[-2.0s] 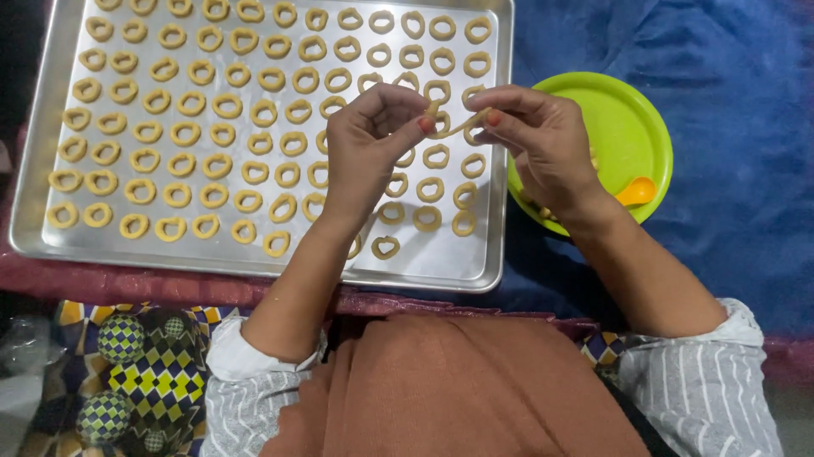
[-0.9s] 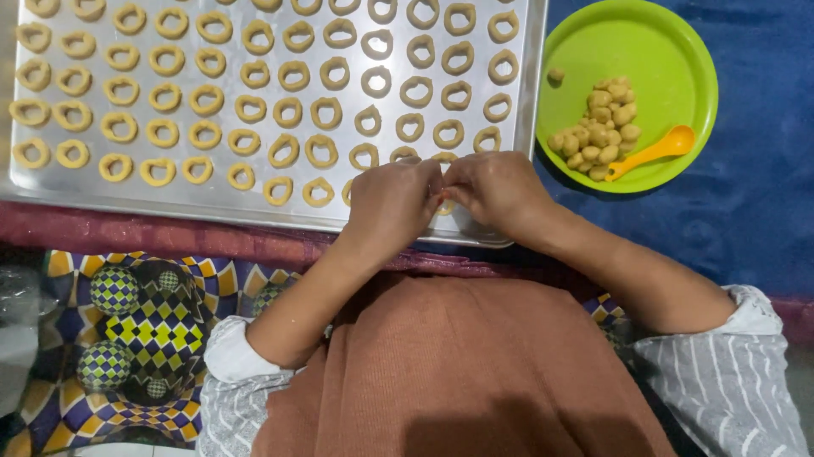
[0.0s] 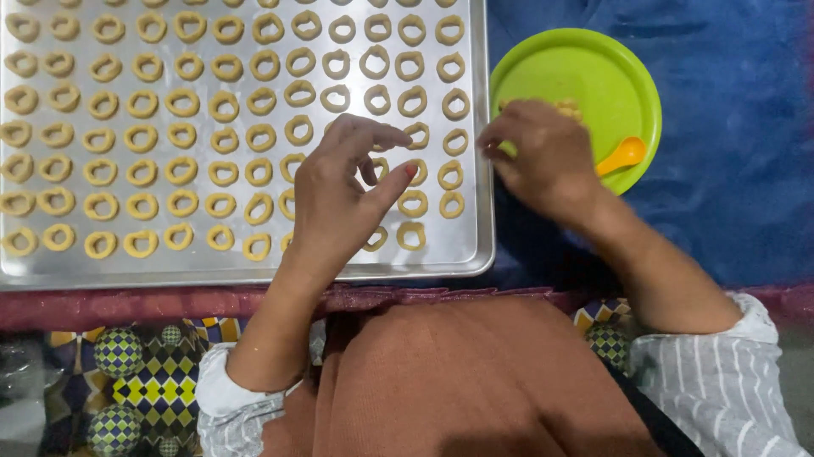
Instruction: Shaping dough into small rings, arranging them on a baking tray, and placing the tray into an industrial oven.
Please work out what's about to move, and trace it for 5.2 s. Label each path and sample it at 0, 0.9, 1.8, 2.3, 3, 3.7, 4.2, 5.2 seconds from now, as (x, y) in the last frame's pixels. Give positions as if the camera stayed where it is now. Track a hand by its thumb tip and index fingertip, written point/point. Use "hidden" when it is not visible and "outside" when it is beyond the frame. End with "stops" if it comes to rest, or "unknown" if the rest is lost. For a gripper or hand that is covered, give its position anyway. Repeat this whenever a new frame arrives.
piece of yellow dough: hidden hidden (508, 136) (505, 108) (429, 127) (407, 145) hidden hidden
left hand: (408, 166)/(406, 143) (456, 95)/(464, 75) (524, 154)/(515, 125) (452, 83)/(492, 53) (425, 125)/(436, 54) (309, 93)/(418, 24) (294, 92)/(400, 29) (314, 68)/(433, 41)
right hand: (487, 154)/(492, 147) (522, 175)/(527, 169) (535, 137)/(526, 123) (507, 113)/(509, 94) (471, 114)/(494, 92) (391, 229)/(403, 99) (379, 279)/(368, 175) (400, 278)/(364, 172)

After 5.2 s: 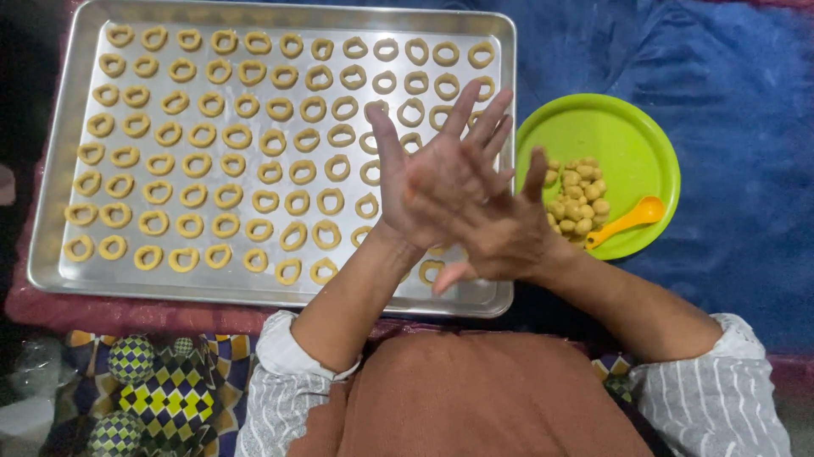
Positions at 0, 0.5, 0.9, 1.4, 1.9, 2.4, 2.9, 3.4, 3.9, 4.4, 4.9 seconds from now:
piece of yellow dough: hidden (438, 172) (436, 173) (433, 175) (446, 182) (459, 189) hidden hidden hidden hidden (452, 194)
left hand: (369, 101)/(477, 84) (371, 111)/(485, 85) (366, 112)/(465, 86) (368, 108)/(473, 86) (373, 106)/(482, 85) (372, 112)/(503, 88) (381, 113)/(486, 89) (383, 102)/(491, 86) (374, 108)/(494, 83) (374, 105)/(487, 81) (380, 114)/(504, 93)
right hand: (429, 292)/(405, 192) (442, 264)/(434, 147) (421, 272)/(423, 160) (426, 261)/(427, 150) (427, 305)/(400, 210) (456, 242)/(465, 108) (426, 301)/(405, 208) (421, 307)/(391, 210) (432, 276)/(419, 170) (424, 305)/(398, 207) (440, 258)/(440, 133)

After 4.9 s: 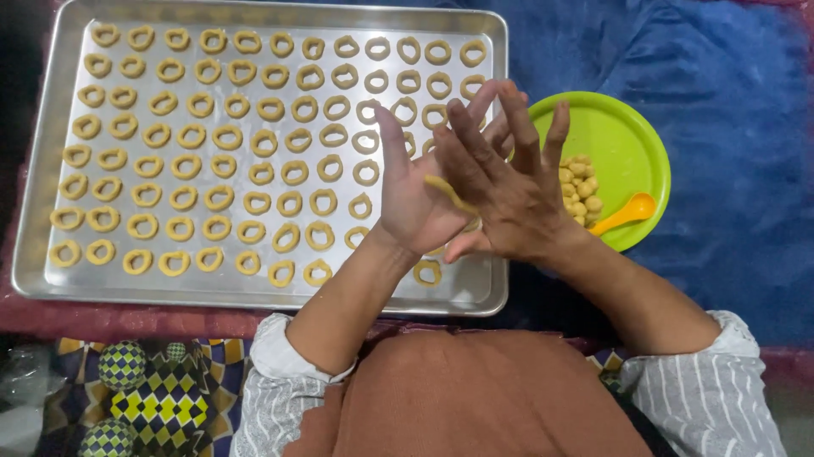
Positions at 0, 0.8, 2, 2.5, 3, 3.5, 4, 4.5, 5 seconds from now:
piece of yellow dough: (448, 192) hidden hidden (452, 189) (455, 178) (458, 168) (467, 122) (443, 123) (463, 155)
left hand: (374, 111)/(499, 89) (370, 104)/(481, 82) (371, 109)/(481, 83) (370, 110)/(503, 98) (369, 107)/(482, 84) (408, 108)/(514, 99) (462, 117)/(476, 118) (404, 104)/(413, 104) (453, 155)/(453, 140)
right hand: (436, 256)/(435, 130) (416, 299)/(387, 205) (427, 285)/(398, 187) (470, 242)/(457, 102) (424, 291)/(401, 188) (449, 182)/(450, 161) (509, 126)/(489, 92) (488, 143)/(494, 133) (480, 143)/(474, 127)

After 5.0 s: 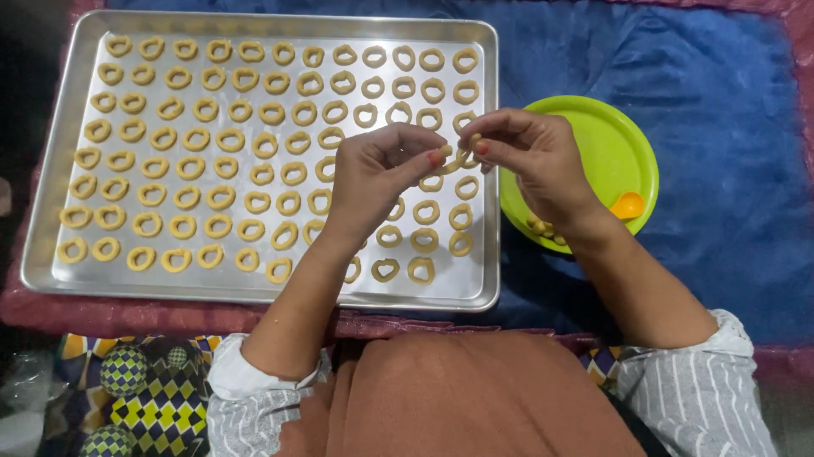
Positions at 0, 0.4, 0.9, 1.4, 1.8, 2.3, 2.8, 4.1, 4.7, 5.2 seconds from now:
metal baking tray: (272, 157) (272, 157) (272, 157) (272, 157) (272, 157) (272, 157) (272, 157) (260, 116) (265, 109) (274, 111)
piece of yellow dough: (455, 157) (455, 165) (470, 240) (469, 256) (476, 260) (483, 245) stops
left hand: (445, 157)/(445, 143) (448, 167)/(450, 149) (462, 247)/(462, 225) (457, 243)/(454, 237) (460, 245)/(454, 236) (298, 192)/(278, 172) (29, 196)/outside (24, 173)/(17, 181) (36, 174)/(35, 177) (68, 175)/(64, 182)
right hand: (472, 146)/(466, 130) (464, 155)/(457, 146) (484, 235)/(483, 230) (482, 249)/(477, 239) (493, 246)/(491, 243) (543, 239)/(551, 222) (534, 224)/(540, 213) (532, 188)/(526, 174) (521, 183)/(517, 172) (521, 183)/(515, 178)

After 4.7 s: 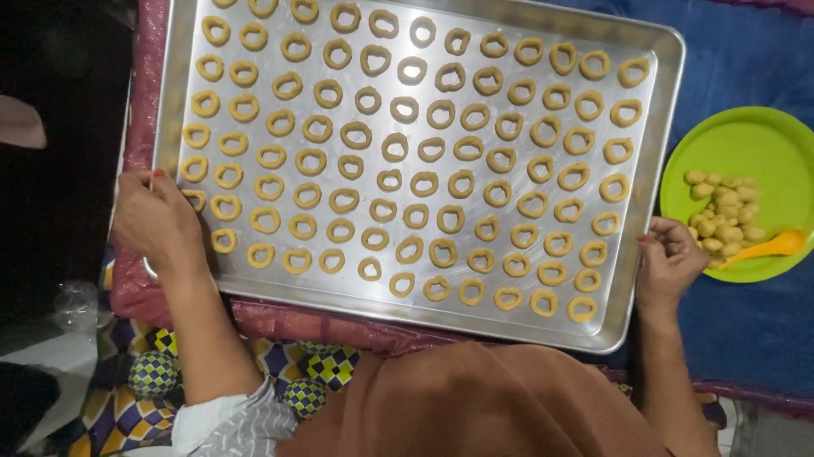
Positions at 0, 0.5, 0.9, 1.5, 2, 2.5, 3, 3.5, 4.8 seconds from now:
metal baking tray: (407, 155) (416, 157) (421, 119) (427, 114) (425, 126) (424, 134) (430, 145) (447, 154) (381, 102)
dough strip ring: (544, 302) (544, 302) (544, 302) (544, 302) (544, 302) (544, 302) (555, 282) (565, 308) (529, 265)
piece of yellow dough: (581, 308) (581, 308) (581, 308) (581, 308) (581, 308) (581, 308) (589, 288) (600, 316) (568, 271)
left hand: (155, 179)/(153, 181) (180, 176)/(175, 182) (187, 164)/(185, 170) (209, 188)/(202, 177) (213, 193)/(208, 185) (207, 197)/(202, 191) (211, 201)/(210, 195) (186, 202)/(187, 195) (113, 178)/(105, 154)
right hand: (648, 241)/(646, 228) (652, 247)/(645, 238) (674, 270)/(646, 269) (670, 241)/(647, 252) (662, 247)/(647, 257) (643, 253)/(636, 250) (628, 258)/(638, 265) (643, 284)/(648, 292) (614, 248)/(625, 247)

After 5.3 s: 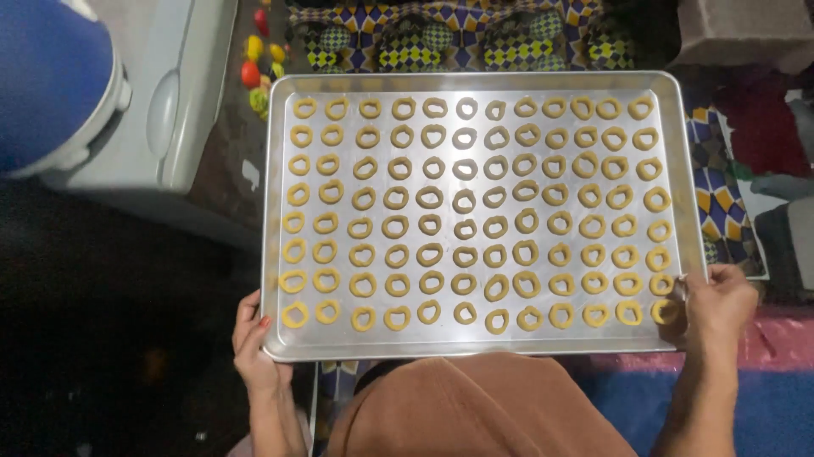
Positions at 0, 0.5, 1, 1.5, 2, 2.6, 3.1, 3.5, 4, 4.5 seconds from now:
metal baking tray: (477, 213) (451, 200) (454, 193) (418, 207) (406, 209) (403, 224) (399, 236) (394, 277) (382, 285) (368, 279)
dough strip ring: (628, 312) (610, 287) (601, 294) (584, 258) (567, 222) (543, 228) (540, 237) (530, 249) (489, 253) (465, 250)
piece of yellow dough: (664, 311) (644, 283) (638, 293) (618, 247) (595, 207) (566, 215) (562, 221) (550, 229) hidden hidden
left hand: (267, 328)/(266, 292) (277, 347)/(255, 306) (264, 323)/(247, 287) (278, 368)/(272, 342) (296, 374)/(249, 354) (292, 376)/(274, 359) (326, 389)/(267, 400) (355, 438)/(348, 440) (319, 403)/(313, 408) (291, 376)/(289, 378)
right hand: (694, 277)/(703, 276) (672, 253)/(680, 244) (667, 262)/(674, 255) (636, 217)/(638, 208) (609, 174)/(614, 162) (575, 186)/(578, 171) (572, 203)/(587, 172) (566, 254)/(571, 245) (504, 223)/(512, 218) (489, 219)/(483, 215)

